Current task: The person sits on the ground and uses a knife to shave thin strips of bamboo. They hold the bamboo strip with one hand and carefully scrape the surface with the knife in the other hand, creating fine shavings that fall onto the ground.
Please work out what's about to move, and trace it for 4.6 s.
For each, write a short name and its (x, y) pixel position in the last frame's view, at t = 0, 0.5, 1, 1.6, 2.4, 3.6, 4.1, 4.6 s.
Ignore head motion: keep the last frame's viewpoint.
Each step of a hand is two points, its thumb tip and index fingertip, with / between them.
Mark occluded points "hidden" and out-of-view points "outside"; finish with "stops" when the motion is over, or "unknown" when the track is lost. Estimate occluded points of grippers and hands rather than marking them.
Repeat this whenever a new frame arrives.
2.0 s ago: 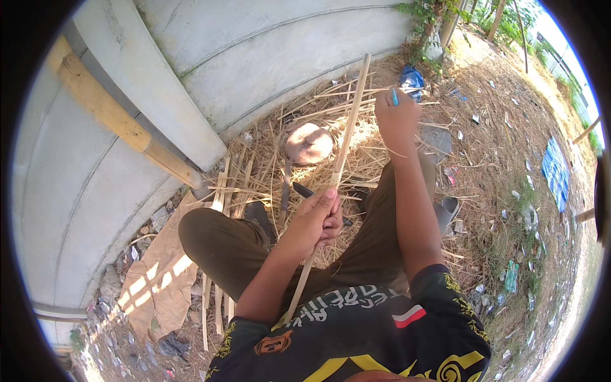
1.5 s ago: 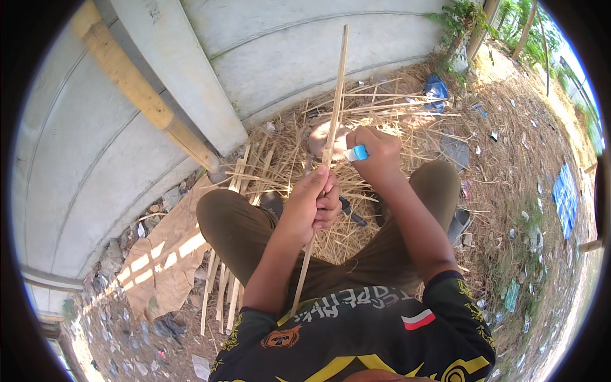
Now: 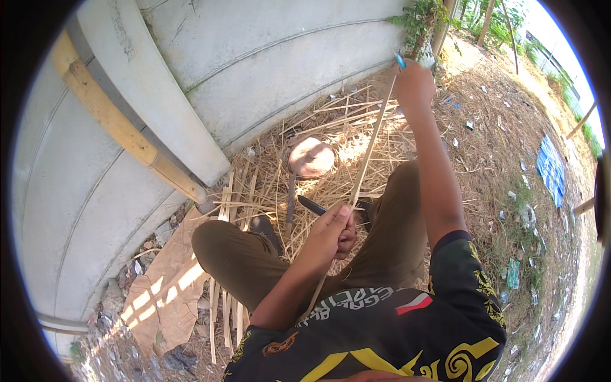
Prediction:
thin bamboo strip: (352, 202) (326, 190) (329, 187) (327, 197) (295, 178) (302, 187) (299, 190) (293, 195)
blue utility knife: (401, 63) (351, 111) (346, 159) (382, 48) (329, 205) (331, 207) (328, 213) (322, 226)
left hand: (345, 206)/(348, 222) (327, 199)/(331, 217) (323, 193)/(327, 211) (314, 210)/(318, 227) (289, 157)/(298, 167) (293, 176)/(307, 184) (290, 169)/(305, 177) (285, 166)/(302, 169)
right hand: (396, 73)/(398, 79) (361, 113)/(367, 118) (344, 149)/(351, 151) (374, 60)/(376, 68) (303, 209)/(302, 214) (305, 209)/(307, 213) (301, 218)/(306, 221) (294, 236)/(299, 239)

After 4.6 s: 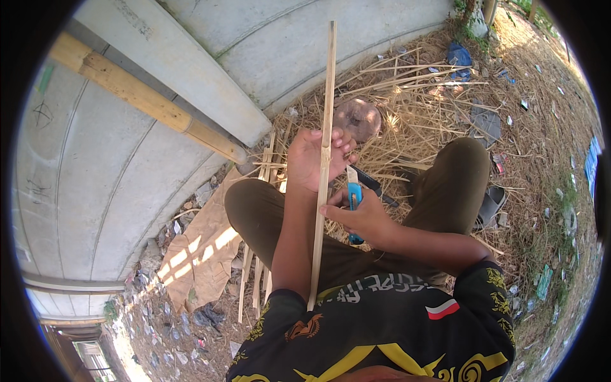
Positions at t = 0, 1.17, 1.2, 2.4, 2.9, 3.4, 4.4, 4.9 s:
thin bamboo strip: (325, 164) (346, 155) (356, 162) (382, 166) (399, 181) (305, 113) hidden hidden
blue utility knife: (355, 201) (383, 65) (406, 39) (445, 28) (468, 29) (471, 98) (505, 132) (513, 129)
left hand: (315, 131)/(336, 135) (349, 163)/(353, 185) (359, 169)/(361, 191) (371, 176)/(376, 197) (388, 192)/(389, 206) (306, 115)/(304, 131) (256, 272)/(251, 271) (279, 281)/(267, 278)
right hand: (323, 209)/(329, 212) (393, 68)/(397, 70) (408, 55)/(412, 59) (448, 43)/(449, 44) (462, 38)/(466, 45) (453, 86)/(460, 110) (503, 105)/(505, 121) (516, 104)/(519, 119)

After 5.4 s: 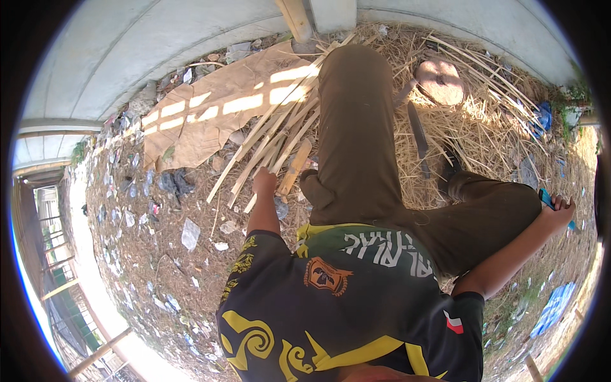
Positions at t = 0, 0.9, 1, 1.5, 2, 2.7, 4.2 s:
blue utility knife: (557, 208) (558, 211) (556, 204) (557, 206) (554, 194) (528, 130) (390, 185)
wide bamboo strip: hidden hidden hidden (269, 132) (217, 110) (229, 51) (263, 25)
left hand: (273, 174)/(267, 171) (258, 149)/(254, 146) (259, 152)/(256, 148) (262, 155)/(254, 150) (177, 143)/(170, 139) (154, 53)/(147, 54) (200, 9)/outside
right hand: (571, 197)/(566, 203) (572, 196)/(567, 208) (571, 193)/(566, 208) (572, 194)/(568, 211) (568, 178)/(566, 197) (532, 100)/(532, 119) (412, 166)/(416, 163)

